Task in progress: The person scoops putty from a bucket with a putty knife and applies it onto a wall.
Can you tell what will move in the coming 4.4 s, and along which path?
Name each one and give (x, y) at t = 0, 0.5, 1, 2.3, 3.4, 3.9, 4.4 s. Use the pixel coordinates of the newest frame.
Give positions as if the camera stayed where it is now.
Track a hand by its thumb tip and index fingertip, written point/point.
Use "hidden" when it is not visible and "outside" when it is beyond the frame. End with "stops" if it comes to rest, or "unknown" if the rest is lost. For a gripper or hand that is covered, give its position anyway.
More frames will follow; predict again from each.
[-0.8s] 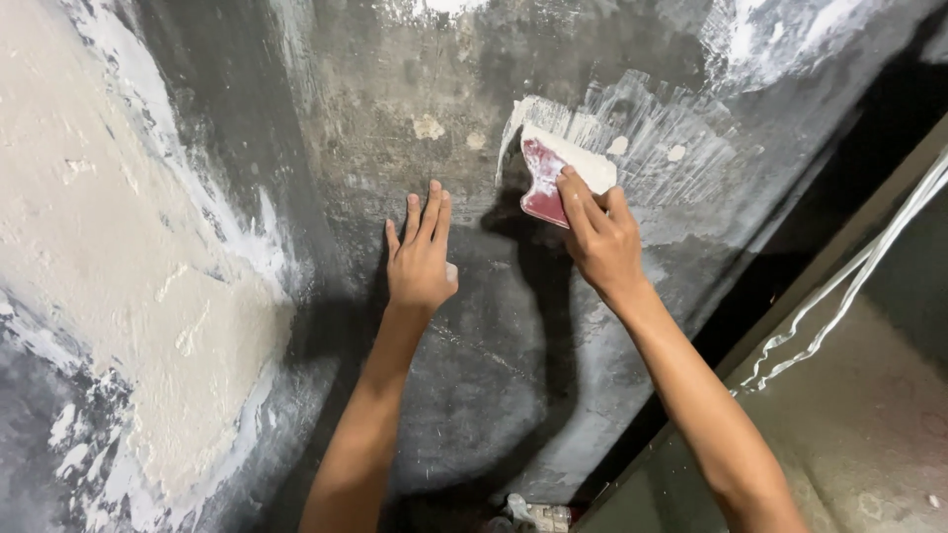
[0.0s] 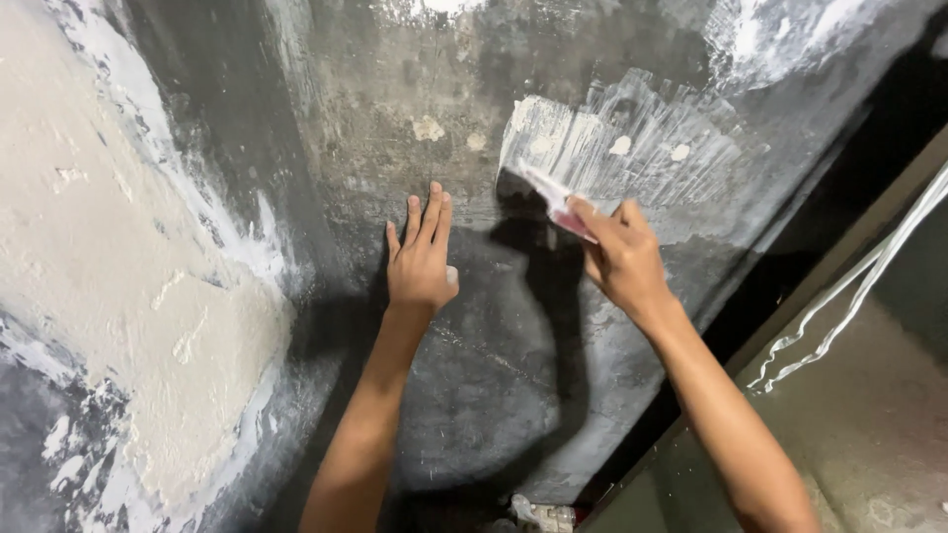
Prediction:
red plastic putty knife: (554, 198) (544, 190) (562, 156) (554, 145) (550, 156) (525, 225) (548, 160)
right hand: (587, 235)/(575, 205) (567, 221)/(546, 196) (598, 210)/(578, 166) (560, 183)/(547, 152) (570, 188)/(553, 159) (562, 252)/(538, 224) (570, 192)/(552, 160)

